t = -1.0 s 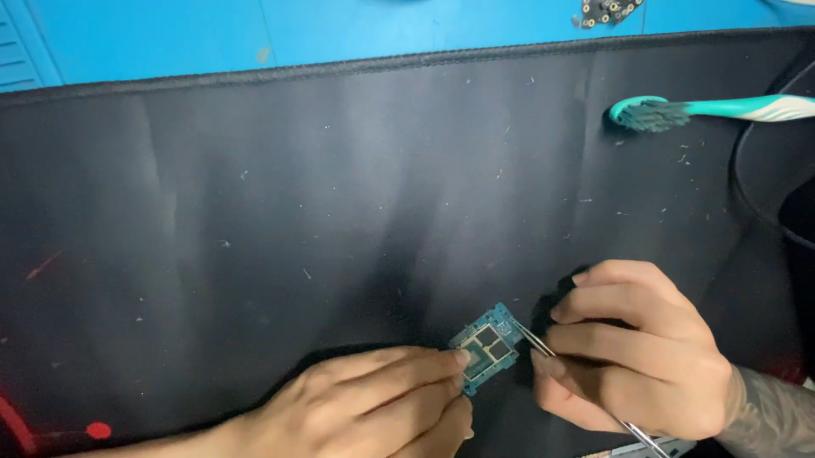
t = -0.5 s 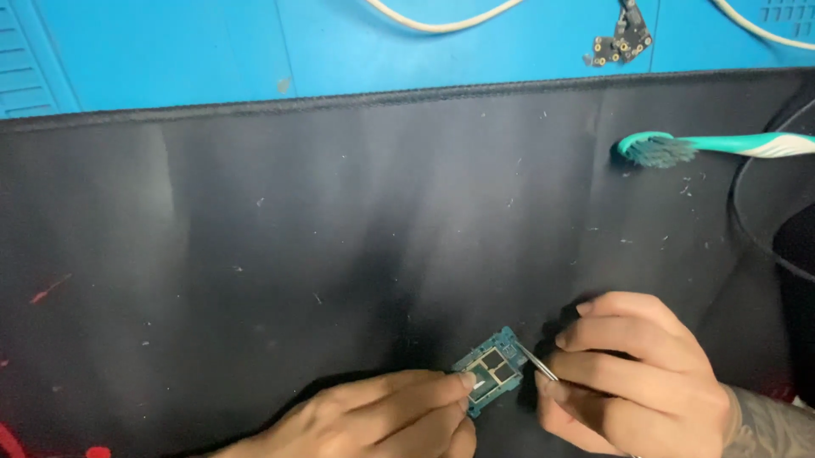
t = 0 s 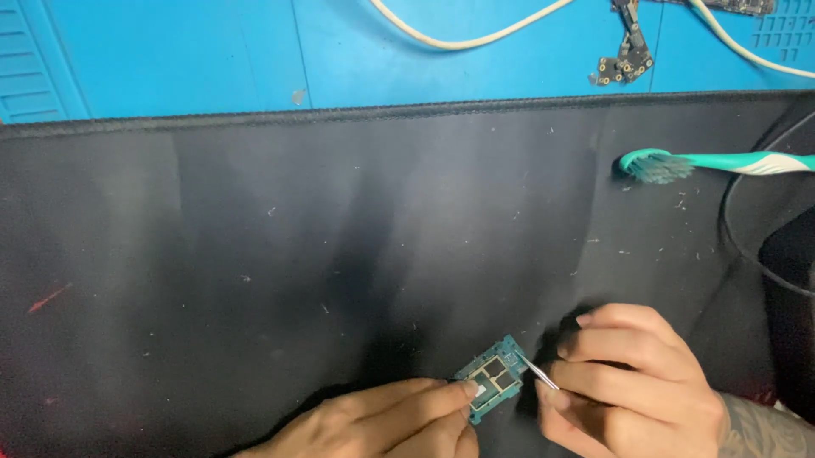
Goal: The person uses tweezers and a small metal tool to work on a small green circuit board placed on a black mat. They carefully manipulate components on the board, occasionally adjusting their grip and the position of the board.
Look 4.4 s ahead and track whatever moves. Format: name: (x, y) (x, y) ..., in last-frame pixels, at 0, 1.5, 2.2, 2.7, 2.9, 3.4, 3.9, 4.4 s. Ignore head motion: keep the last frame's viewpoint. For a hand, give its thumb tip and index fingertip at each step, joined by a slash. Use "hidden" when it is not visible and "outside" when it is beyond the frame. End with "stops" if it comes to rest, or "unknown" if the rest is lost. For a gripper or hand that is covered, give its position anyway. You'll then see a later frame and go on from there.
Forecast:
right hand: (526, 382)/(596, 417) (524, 385)/(570, 408) (530, 372)/(561, 387) (523, 384)/(571, 400) (531, 373)/(561, 392) (526, 380)/(582, 405) (527, 377)/(580, 406) (530, 373)/(566, 401)

